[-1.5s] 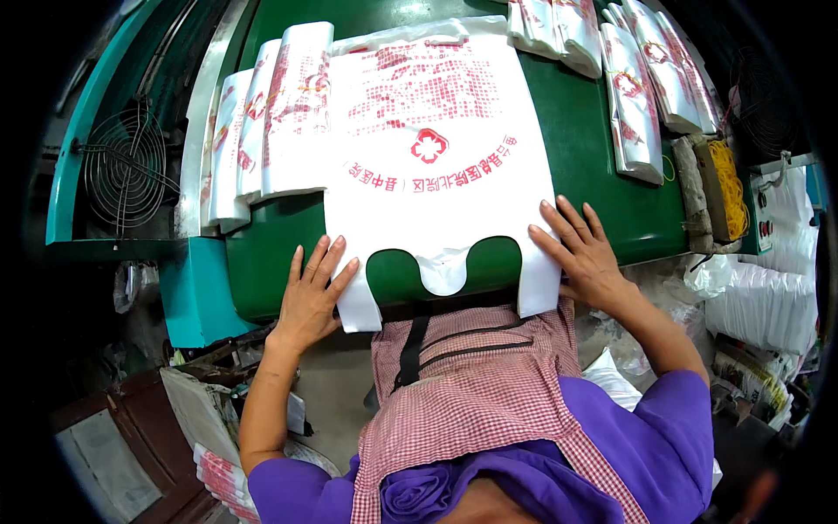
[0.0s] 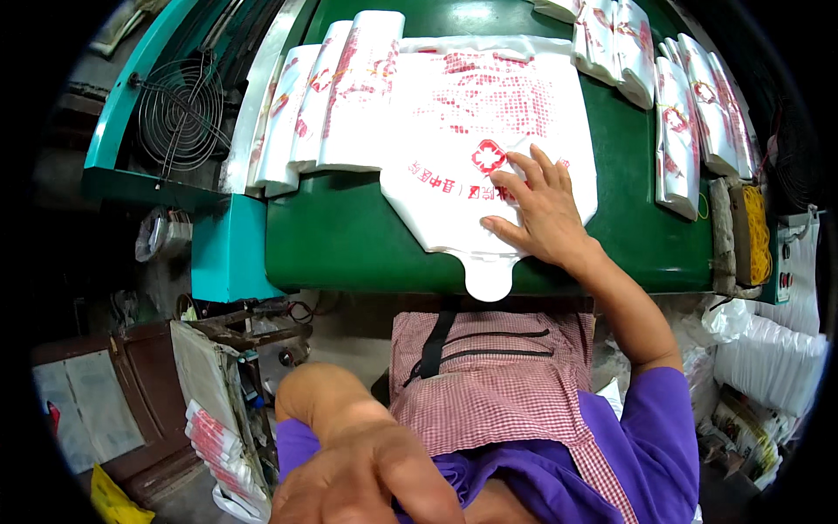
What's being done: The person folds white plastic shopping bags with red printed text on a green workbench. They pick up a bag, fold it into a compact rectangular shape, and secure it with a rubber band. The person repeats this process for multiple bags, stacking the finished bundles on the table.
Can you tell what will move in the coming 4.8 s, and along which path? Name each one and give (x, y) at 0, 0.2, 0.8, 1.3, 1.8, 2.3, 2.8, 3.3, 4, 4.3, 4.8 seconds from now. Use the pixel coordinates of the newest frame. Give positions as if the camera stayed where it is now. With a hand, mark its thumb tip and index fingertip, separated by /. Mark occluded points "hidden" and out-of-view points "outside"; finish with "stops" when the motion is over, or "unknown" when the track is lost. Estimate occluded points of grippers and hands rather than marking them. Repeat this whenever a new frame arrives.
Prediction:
white plastic bag stack with red print: (484, 151) (489, 151) (474, 123) (501, 112) (506, 199) (503, 216) (511, 214) (495, 282) (517, 174) (508, 130) (365, 134)
yellow rubber band: hidden hidden hidden hidden hidden hidden hidden (712, 211) (631, 167) (556, 140) (358, 112)
left hand: outside (493, 325)/(510, 294) (494, 160)/(474, 153) (505, 164)/(500, 157) (478, 235)/(488, 219) (468, 259)/(485, 235) (460, 191)/(468, 155) (476, 283)/(475, 254) (481, 194)/(496, 165) (476, 146)/(487, 130) (355, 121)/(363, 88)
right hand: (490, 221)/(500, 178) (491, 219)/(500, 175) (525, 201)/(509, 158) (598, 188)/(569, 177) (586, 228)/(564, 208) (575, 269)/(569, 238) (574, 199)/(575, 185) (715, 207)/(717, 204) (532, 165)/(532, 147) (523, 128)/(518, 110) (356, 95)/(334, 67)

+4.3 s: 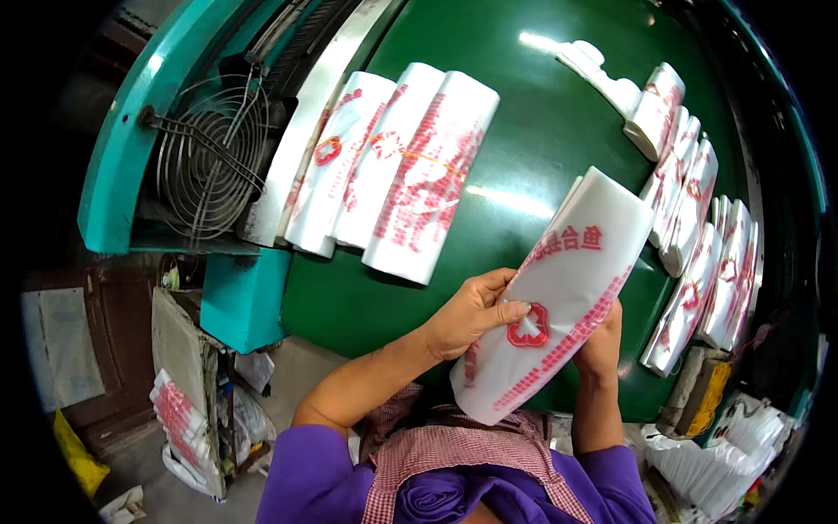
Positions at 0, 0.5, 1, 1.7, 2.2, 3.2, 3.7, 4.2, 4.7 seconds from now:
white plastic bag stack with red print: (553, 299) (427, 270) (487, 222) (452, 186) (505, 184) (476, 225) (136, 186) (144, 333) (191, 360)
folded white and red bag bundle: (432, 177) (432, 177) (432, 177) (424, 153) (473, 189) (457, 225) (178, 164) (144, 349) (182, 375)
folded white and red bag bundle: (388, 155) (388, 155) (398, 143) (406, 171) (446, 193) (430, 221) (155, 198) (151, 356) (177, 384)
folded white and red bag bundle: (337, 161) (337, 161) (337, 161) (337, 161) (337, 161) (389, 213) (101, 255) (144, 367) (171, 391)
yellow rubber band: (587, 341) (443, 298) (484, 215) (446, 181) hidden hidden hidden hidden hidden
left hand: (523, 315)/(534, 282) (420, 250)/(434, 200) (401, 201)/(400, 165) (411, 206)/(393, 179) (435, 201)/(448, 189) (446, 247)/(416, 201) (214, 370)/(115, 306) (159, 373)/(154, 363) (214, 392)/(203, 380)
right hand: (566, 302)/(568, 276) (474, 379)/(456, 317) (496, 203)/(487, 199) (456, 171)/(464, 172) (497, 164)/(531, 152) (457, 246)/(497, 197) (282, 298)/(323, 149) (164, 366)/(143, 317) (215, 391)/(205, 374)

